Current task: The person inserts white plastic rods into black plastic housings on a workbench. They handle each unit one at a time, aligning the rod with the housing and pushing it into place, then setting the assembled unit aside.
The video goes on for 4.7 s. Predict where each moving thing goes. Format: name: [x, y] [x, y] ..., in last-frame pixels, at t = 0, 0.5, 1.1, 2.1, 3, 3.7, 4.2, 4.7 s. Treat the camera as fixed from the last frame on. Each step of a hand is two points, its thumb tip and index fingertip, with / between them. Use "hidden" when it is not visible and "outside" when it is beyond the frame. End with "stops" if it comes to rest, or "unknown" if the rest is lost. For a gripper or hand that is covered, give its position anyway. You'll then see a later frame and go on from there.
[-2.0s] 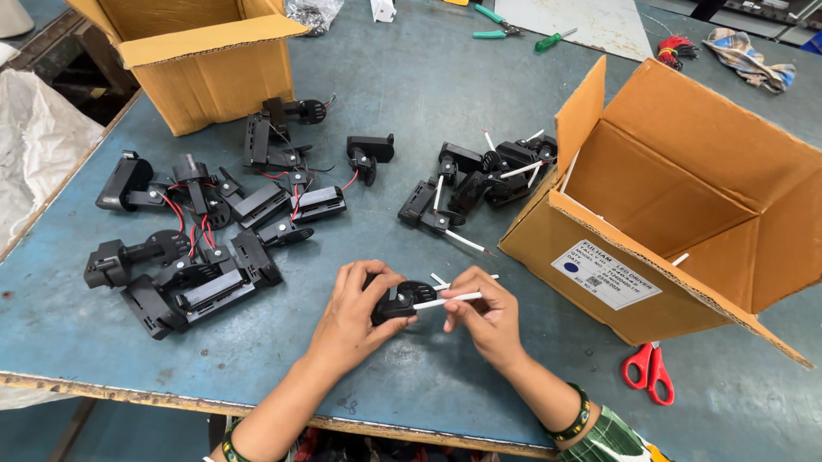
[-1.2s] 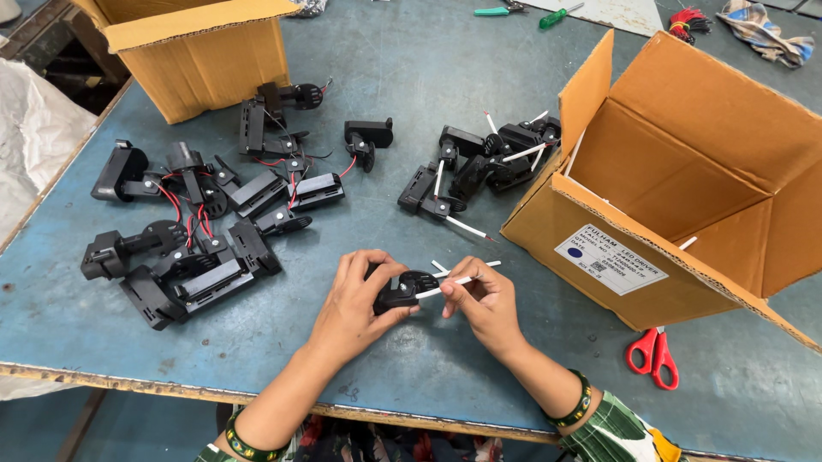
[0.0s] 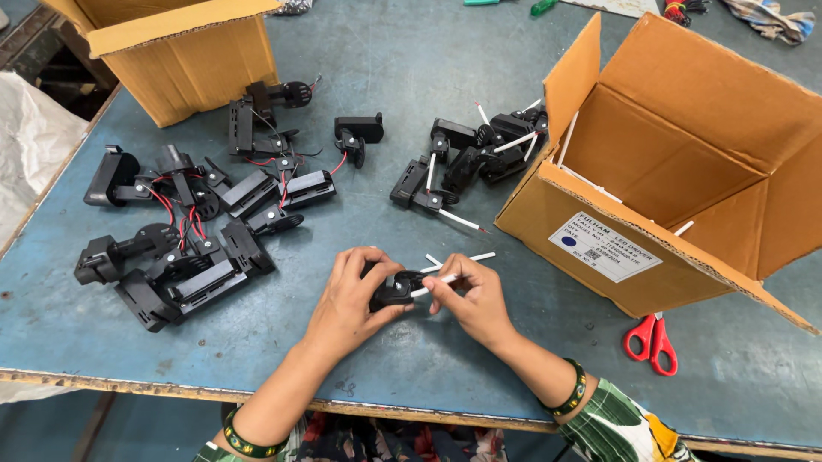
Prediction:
black plastic housing: [397, 289] [393, 281] [393, 276] [440, 187] [466, 146] stops
white plastic rod: [434, 285] [425, 276] [430, 271] [450, 153] [446, 177] stops
white plastic rod: [460, 262] [460, 262] [460, 262] [460, 262] [451, 263] [432, 277] [418, 303] [415, 311]
left hand: [406, 309]/[397, 269] [402, 303]/[391, 262] [398, 300]/[385, 260] [348, 267]/[321, 227] [355, 259]/[340, 240] [364, 149]/[349, 123] [371, 145]/[374, 124] [355, 102]/[354, 95]
right hand: [429, 281]/[441, 288] [444, 271]/[439, 267] [460, 260]/[455, 259] [443, 117]/[463, 130] [458, 273]/[456, 265] [436, 295]/[435, 284] [432, 307]/[435, 295] [428, 310]/[430, 298]

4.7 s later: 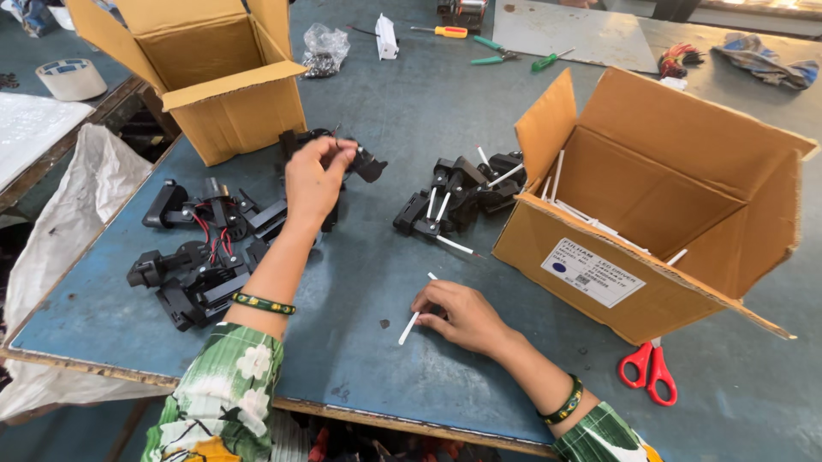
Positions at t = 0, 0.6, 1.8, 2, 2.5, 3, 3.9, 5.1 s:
black plastic housing: [362, 162] [409, 309] [434, 277] [434, 295] [416, 307] [433, 299] [441, 285] [439, 291]
white plastic rod: [410, 326] [459, 256] [420, 282] [417, 285] [427, 282] [426, 280] [474, 253] [490, 234]
left hand: [355, 139]/[355, 134] [393, 281]/[396, 276] [381, 282]/[392, 279] [385, 291]/[394, 290] [352, 250]/[374, 240] [403, 301]/[407, 294] [451, 273]/[437, 265] [452, 271]/[439, 271]
right hand: [417, 321]/[420, 310] [454, 274]/[446, 274] [417, 317]/[430, 268] [408, 319]/[420, 266] [407, 322]/[417, 275] [414, 311]/[415, 273] [463, 278]/[463, 264] [486, 257]/[472, 255]

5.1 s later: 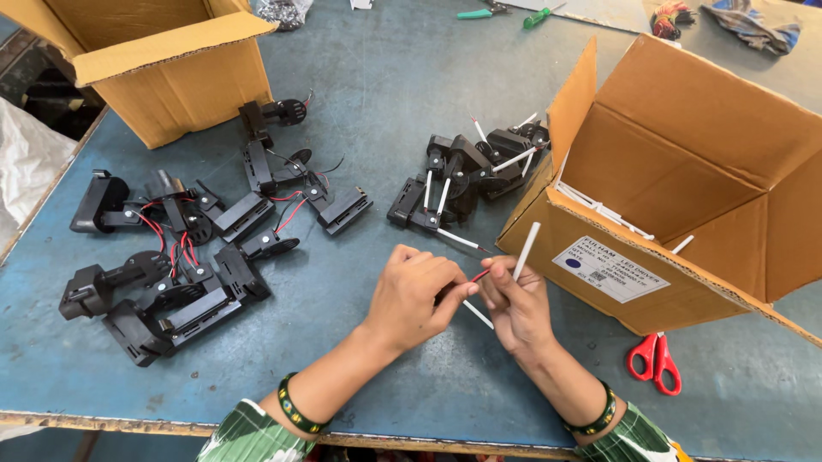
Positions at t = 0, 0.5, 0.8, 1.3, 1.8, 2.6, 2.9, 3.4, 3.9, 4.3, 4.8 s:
black plastic housing: [443, 293] [426, 272] [418, 307] [422, 306] [426, 304] [425, 305] [426, 306] [424, 307] [437, 306] stops
white plastic rod: [525, 252] [516, 269] [525, 250] [518, 252] [513, 255] [531, 259] [538, 268] [537, 270] [530, 281] [533, 283] [536, 264]
left hand: [473, 288]/[457, 288] [433, 239]/[439, 239] [449, 263]/[453, 261] [452, 263]/[461, 248] [457, 267]/[466, 254] [452, 267]/[462, 252] [451, 266]/[460, 251] [452, 269]/[460, 255] [473, 290]/[465, 260] [474, 330]/[473, 261] [432, 325]/[442, 290]
right hand: [504, 264]/[488, 260] [495, 272]/[478, 262] [514, 255]/[502, 244] [517, 253]/[499, 250] [517, 253]/[497, 253] [520, 260]/[507, 253] [514, 265]/[508, 258] [509, 267]/[506, 259] [494, 282]/[490, 280] [487, 287]/[485, 284] [494, 276]/[491, 271]

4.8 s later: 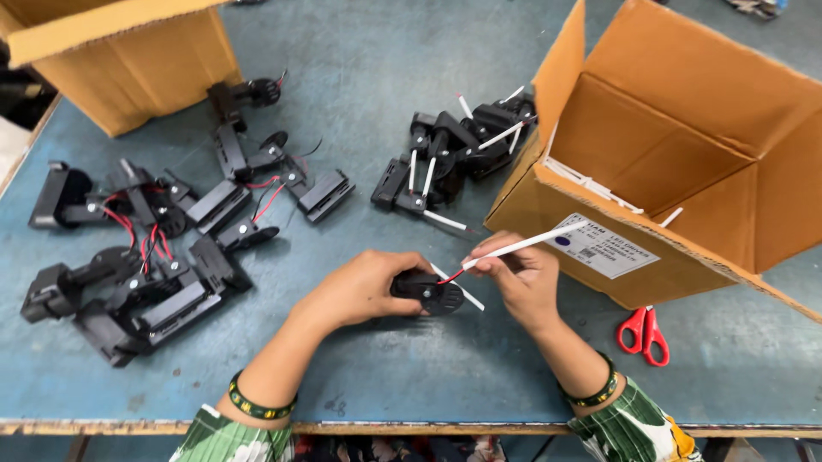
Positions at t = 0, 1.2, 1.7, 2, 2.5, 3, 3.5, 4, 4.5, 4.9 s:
white plastic rod: [524, 244] [498, 262] [499, 269] [502, 276] [497, 262] [499, 268] [492, 260] [490, 265] [494, 261] [494, 280]
left hand: [419, 311]/[429, 274] [428, 307]/[424, 273] [427, 308]/[427, 275] [426, 308]/[430, 279] [424, 305]/[426, 277] [423, 304]/[427, 276] [422, 300]/[424, 276] [419, 297]/[422, 274] [427, 297]/[417, 277] [430, 298]/[420, 274]
right hand: [481, 257]/[478, 253] [465, 273]/[465, 262] [459, 272]/[466, 270] [454, 269]/[479, 284] [456, 274]/[457, 269] [452, 275]/[459, 266] [460, 265]/[461, 269] [458, 268]/[455, 258] [452, 273]/[452, 264] [454, 276]/[457, 266]

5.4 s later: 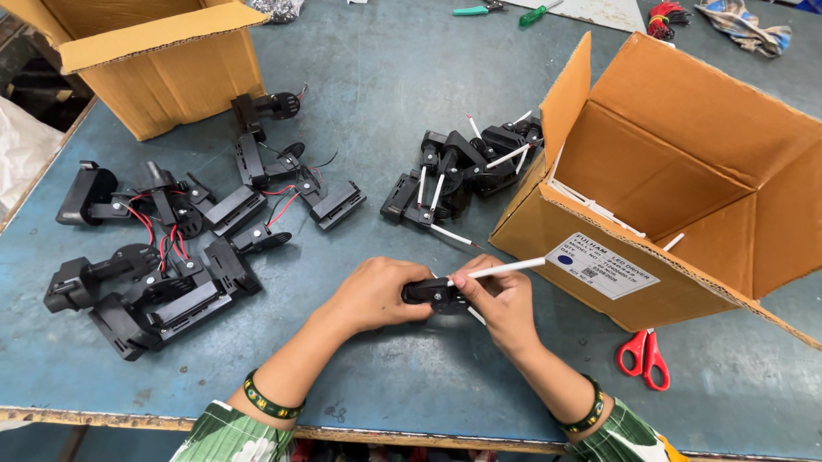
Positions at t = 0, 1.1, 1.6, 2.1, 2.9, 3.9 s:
white plastic rod: [498, 269] [505, 260] [500, 269] [485, 263] [483, 272] [475, 265]
left hand: [429, 307]/[427, 288] [438, 302]/[436, 278] [438, 302]/[437, 276] [433, 293]/[432, 272] stops
right hand: [457, 279]/[459, 282] [472, 273]/[482, 268] [465, 287]/[462, 274] [475, 274]/[466, 265] [474, 275]/[481, 264] [473, 270]/[477, 266]

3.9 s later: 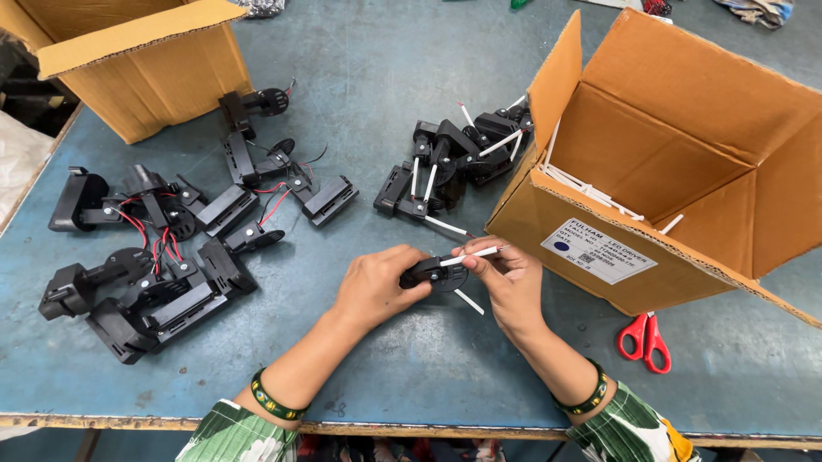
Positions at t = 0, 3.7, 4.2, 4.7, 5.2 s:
black plastic housing: [433, 273] [394, 127] stops
white plastic rod: [469, 255] [416, 101] stops
white plastic rod: [467, 300] [433, 304] [408, 344] [388, 360] [390, 357]
black plastic housing: [329, 200] [329, 200] [329, 200] [345, 213] [344, 254]
black plastic housing: [250, 163] [250, 163] [250, 163] [258, 165] [313, 172]
right hand: [467, 261]/[471, 256] [424, 296]/[424, 289] [414, 337]/[412, 307] [391, 385]/[399, 357] [403, 362]/[403, 351]

